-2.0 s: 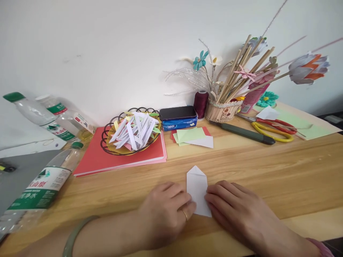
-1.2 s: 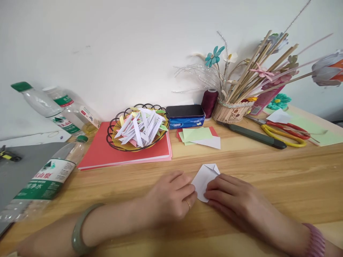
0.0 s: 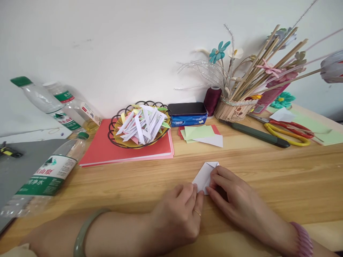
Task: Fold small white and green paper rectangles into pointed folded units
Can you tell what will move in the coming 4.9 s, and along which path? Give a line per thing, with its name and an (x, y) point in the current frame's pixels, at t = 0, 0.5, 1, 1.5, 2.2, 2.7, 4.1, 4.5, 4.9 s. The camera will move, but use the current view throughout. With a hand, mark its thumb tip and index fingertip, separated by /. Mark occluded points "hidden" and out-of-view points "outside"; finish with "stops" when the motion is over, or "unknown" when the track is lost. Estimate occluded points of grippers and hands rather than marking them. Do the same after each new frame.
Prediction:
white folded paper: (204, 178) (205, 179) (204, 179) (206, 179) (207, 167) (214, 188) (214, 207) (214, 209) (213, 209)
left hand: (201, 207)/(202, 194) (199, 207)/(201, 195) (201, 206)/(203, 195) (202, 208)/(203, 197) (196, 178)/(191, 178) (197, 184)/(196, 180) (195, 194)/(203, 185) (195, 193)/(203, 185) (196, 191)/(200, 186)
right hand: (211, 184)/(214, 194) (211, 184)/(213, 194) (211, 184)/(211, 192) (214, 186)/(211, 188) (218, 221)/(203, 193) outside/(195, 215) (216, 182)/(211, 183) (220, 191)/(210, 191) (218, 193)/(207, 192)

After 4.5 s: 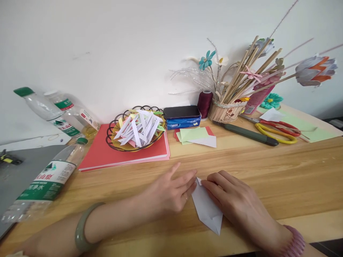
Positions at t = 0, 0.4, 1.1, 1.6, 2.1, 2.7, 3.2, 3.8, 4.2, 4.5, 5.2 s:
white folded paper: (207, 206) (206, 206) (205, 207) (205, 206) (204, 207) (194, 199) (196, 181) (198, 182) (198, 181) (199, 177) (198, 177)
left hand: (189, 192)/(197, 184) (190, 190)/(194, 185) (195, 190)/(201, 186) (194, 191)/(199, 186) (193, 192)/(199, 185) (184, 177)/(196, 180) (186, 181)/(183, 184) (190, 189)/(189, 189) (192, 191)/(190, 189) (190, 182)/(189, 186) (190, 177)/(188, 185)
right hand: (212, 188)/(203, 189) (210, 190)/(201, 190) (211, 193)/(203, 191) (212, 190)/(200, 184) (218, 198)/(204, 190) (210, 193)/(200, 192) (213, 185)/(206, 184) (214, 183)/(210, 186) (214, 180)/(213, 186) (214, 176)/(215, 185) (213, 177)/(212, 182)

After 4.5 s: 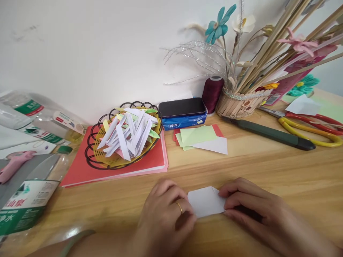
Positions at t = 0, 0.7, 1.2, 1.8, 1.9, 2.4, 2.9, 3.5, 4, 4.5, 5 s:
white folded paper: (205, 202) (204, 200) (205, 199) (206, 199) (207, 199) (205, 199) (205, 203) (207, 204) (206, 202) (199, 213) (203, 194)
left hand: (193, 209)/(192, 215) (194, 202)/(191, 213) (191, 202)/(192, 208) (190, 202)/(193, 207) (187, 202)/(194, 204) (194, 208)/(204, 212) (194, 235)/(198, 214) (185, 224)/(190, 216) (187, 219)/(189, 215) (193, 212)/(194, 187) (189, 202)/(195, 199)
right hand: (227, 204)/(228, 215) (224, 200)/(223, 207) (227, 194)/(219, 200) (222, 196)/(222, 200) (224, 195)/(223, 201) (234, 235)/(209, 221) (240, 236)/(212, 214) (258, 252)/(225, 218) (254, 246)/(227, 217) outside/(194, 248) (225, 211)/(211, 194)

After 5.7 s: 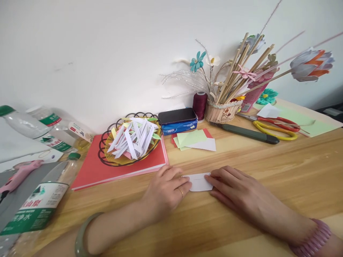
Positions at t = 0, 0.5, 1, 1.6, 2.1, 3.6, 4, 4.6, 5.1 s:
left hand: (188, 185)/(193, 186) (185, 183)/(187, 188) (188, 181)/(187, 186) (186, 180)/(184, 185) (187, 180)/(191, 176) (187, 203)/(193, 190) (186, 203)/(193, 190) stops
right hand: (215, 191)/(206, 184) (213, 179)/(211, 185) (210, 176)/(212, 183) (208, 174)/(213, 181) (209, 180)/(202, 176) (210, 216)/(195, 187) (210, 216)/(196, 187) (220, 201)/(211, 176) (222, 197)/(211, 176)

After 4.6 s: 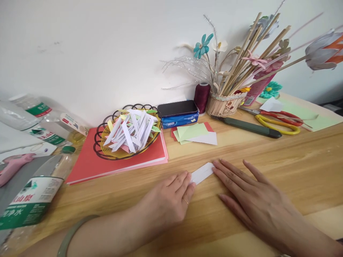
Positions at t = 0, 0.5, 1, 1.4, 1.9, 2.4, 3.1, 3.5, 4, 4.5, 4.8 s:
white folded paper: (200, 174) (203, 176) (198, 180) (198, 181) (197, 179) (196, 178) (199, 177) (196, 177) (178, 163) (180, 172) (191, 176)
left hand: (188, 196)/(193, 185) (188, 197)/(194, 186) (189, 197)/(192, 191) (192, 188)/(190, 187) (188, 177)/(189, 180) (186, 176)/(187, 177) (182, 186)/(189, 178) (184, 184)/(183, 184) (179, 166)/(178, 169) (180, 160)/(178, 177) (179, 161)/(180, 172)
right hand: (221, 194)/(212, 170) (224, 190)/(213, 170) (216, 197)/(203, 178) (213, 191)/(202, 183) (206, 173)/(205, 180) (207, 170)/(206, 175) (210, 168)/(214, 172) (215, 165)/(216, 168) (187, 167)/(186, 173) (180, 175)/(186, 186) (183, 175)/(188, 188)

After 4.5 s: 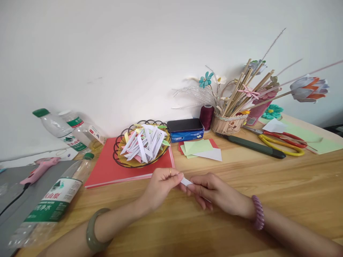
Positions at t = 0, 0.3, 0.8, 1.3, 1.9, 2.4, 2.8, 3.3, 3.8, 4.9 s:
white folded paper: (186, 183) (196, 188) (194, 183) (191, 191) (194, 182) (198, 176) (194, 175) (195, 173) (196, 183) (149, 161)
left hand: (186, 172)/(184, 188) (186, 172)/(186, 184) (186, 181)/(180, 198) (188, 193)/(189, 194) (185, 182)/(186, 190) (194, 179)/(190, 188) (194, 178)/(187, 186) (188, 177)/(184, 186) (185, 181)/(186, 192) (159, 155)/(162, 151)
right hand: (187, 185)/(191, 198) (189, 186)/(194, 200) (197, 185)/(210, 196) (197, 187)/(201, 201) (202, 179)/(212, 191) (207, 164)/(214, 180) (201, 167)/(200, 177) (207, 155)/(202, 156) (205, 181)/(204, 189) (207, 152)/(202, 143)

